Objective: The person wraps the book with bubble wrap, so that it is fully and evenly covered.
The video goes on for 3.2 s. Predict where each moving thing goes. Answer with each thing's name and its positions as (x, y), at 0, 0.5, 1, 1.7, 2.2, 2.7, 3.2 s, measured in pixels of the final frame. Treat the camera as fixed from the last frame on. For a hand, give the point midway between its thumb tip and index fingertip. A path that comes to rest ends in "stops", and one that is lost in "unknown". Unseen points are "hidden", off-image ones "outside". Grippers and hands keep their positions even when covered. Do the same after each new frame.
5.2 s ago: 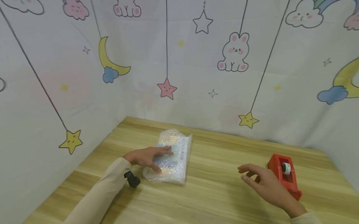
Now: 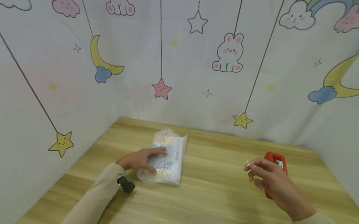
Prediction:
small piece of clear tape: (247, 164) (218, 155) (187, 153) (168, 150) (167, 150) (167, 150) hidden
right hand: (243, 166) (214, 156) (184, 152) (167, 148) stops

